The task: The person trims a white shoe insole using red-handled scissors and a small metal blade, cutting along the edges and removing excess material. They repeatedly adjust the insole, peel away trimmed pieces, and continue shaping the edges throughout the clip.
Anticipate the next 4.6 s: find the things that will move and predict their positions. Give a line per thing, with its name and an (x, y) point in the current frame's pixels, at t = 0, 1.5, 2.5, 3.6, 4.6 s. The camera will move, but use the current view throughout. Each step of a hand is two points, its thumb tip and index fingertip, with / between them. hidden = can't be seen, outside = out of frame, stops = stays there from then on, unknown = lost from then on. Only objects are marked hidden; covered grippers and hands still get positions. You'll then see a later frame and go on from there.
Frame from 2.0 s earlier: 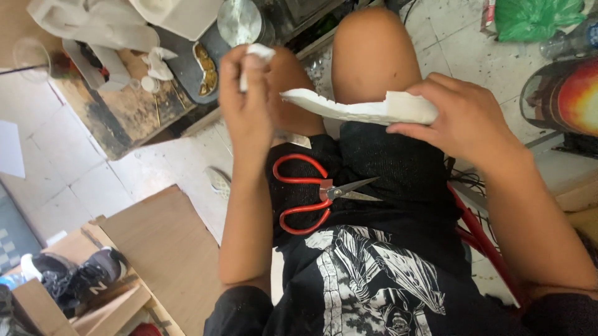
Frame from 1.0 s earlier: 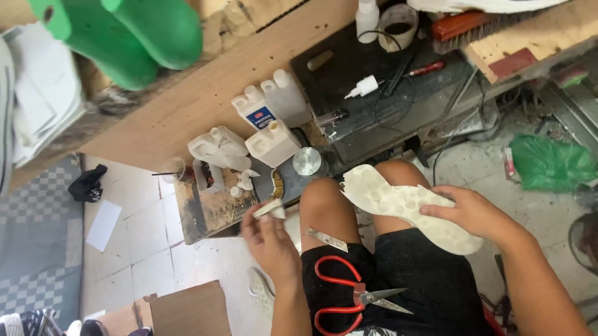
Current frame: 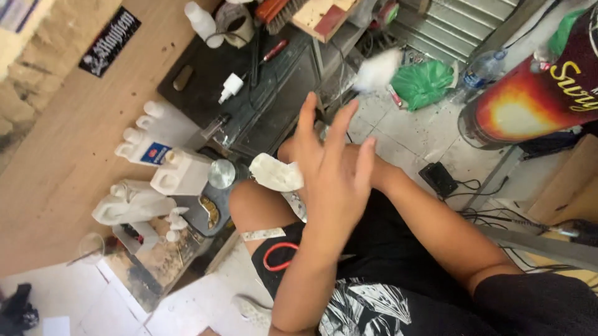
white hexagon-patterned shoe insole: (292, 175) (272, 153) (269, 162) (266, 184) (268, 189)
small metal blade: (263, 234) (263, 234) (258, 220) hidden (244, 234)
left hand: (369, 133)/(350, 99) (258, 217)/(251, 210) (252, 225)/(251, 217) (262, 249)/(264, 250) (236, 244)/(249, 234)
right hand: (370, 154)/(351, 126) (286, 198)/(282, 164) (283, 206)/(282, 178) (274, 220)/(269, 213) (279, 229)/(272, 226)

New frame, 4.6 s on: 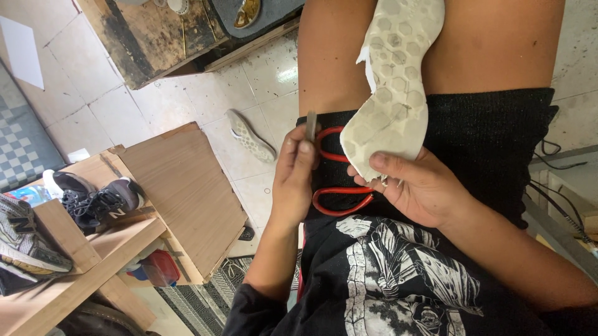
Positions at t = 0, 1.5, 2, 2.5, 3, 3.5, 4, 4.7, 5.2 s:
white hexagon-patterned shoe insole: (397, 82) (410, 83) (413, 82) (415, 78) (423, 77) (425, 80) (425, 87) (420, 91) (417, 91)
small metal blade: (311, 128) (359, 169) (364, 165) (356, 167) (362, 167) (378, 164) (379, 171) (379, 172) (386, 170)
left hand: (297, 144)/(316, 130) (348, 158)/(345, 168) (352, 158)/(351, 166) (348, 173)/(341, 162) (348, 168)/(347, 167) (361, 164)/(354, 166) (358, 170)/(352, 173) (356, 172)/(345, 177) (365, 171)/(353, 174)
right hand: (375, 161)/(364, 147) (375, 172)/(374, 168) (377, 173)/(373, 169) (382, 175)/(382, 167) (390, 171)/(380, 170) (392, 174)/(386, 172) (388, 181)/(385, 183) (391, 188)/(387, 184) (375, 189)/(376, 182)

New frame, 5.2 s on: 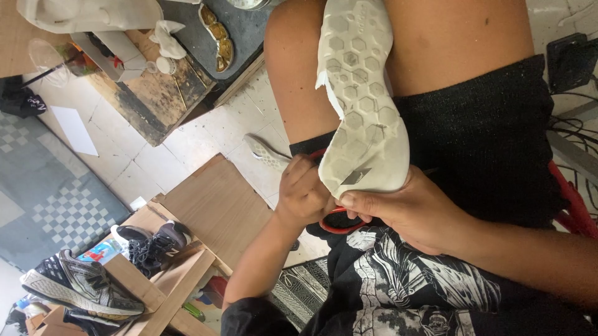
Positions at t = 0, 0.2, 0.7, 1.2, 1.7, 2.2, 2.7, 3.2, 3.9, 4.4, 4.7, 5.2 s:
white hexagon-patterned shoe insole: (362, 91) (360, 96) (359, 100) (357, 104) (357, 111) (357, 119) (355, 118) (355, 125) (349, 132) (349, 139) (350, 142) (360, 147)
small metal blade: (352, 178) (352, 180) (353, 178) (349, 182) (351, 176) (352, 183) (361, 180) (352, 185) (352, 179) (349, 184) (348, 187) (358, 195)
left hand: (333, 183)/(323, 189) (335, 186)/(324, 186) (338, 196)/(321, 193) (329, 195)/(314, 196) (334, 196)/(321, 189) (334, 200)/(323, 195) (342, 196)/(332, 189) (335, 202)/(325, 196) (343, 184)/(330, 177) (340, 187)/(323, 190) (334, 198)/(323, 202) (344, 200)/(333, 202)
right hand: (344, 201)/(346, 193) (347, 204)/(350, 200) (341, 209)/(347, 208) (343, 213)/(344, 203) (351, 216)/(348, 212) (357, 193)/(348, 191) (356, 202)/(353, 202) (354, 210)/(356, 215) (357, 203)/(344, 207) (354, 190)/(341, 185) (346, 200)/(338, 191) (356, 207)/(346, 203)

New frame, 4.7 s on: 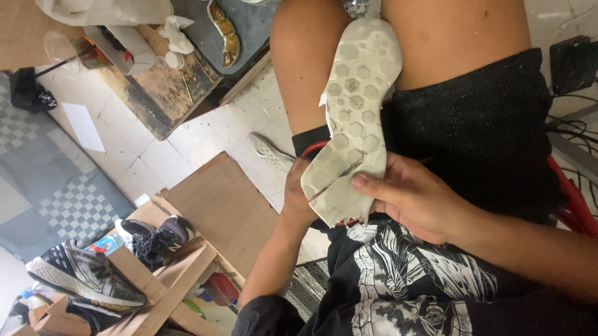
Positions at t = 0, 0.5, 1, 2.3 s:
white hexagon-patterned shoe insole: (355, 118) (365, 123) (369, 122) (373, 129)
small metal blade: (352, 169) (363, 174) (357, 172) (368, 169)
right hand: (350, 176)/(342, 169) (360, 182)/(350, 181) (369, 180)/(360, 186) (377, 196)/(369, 199)

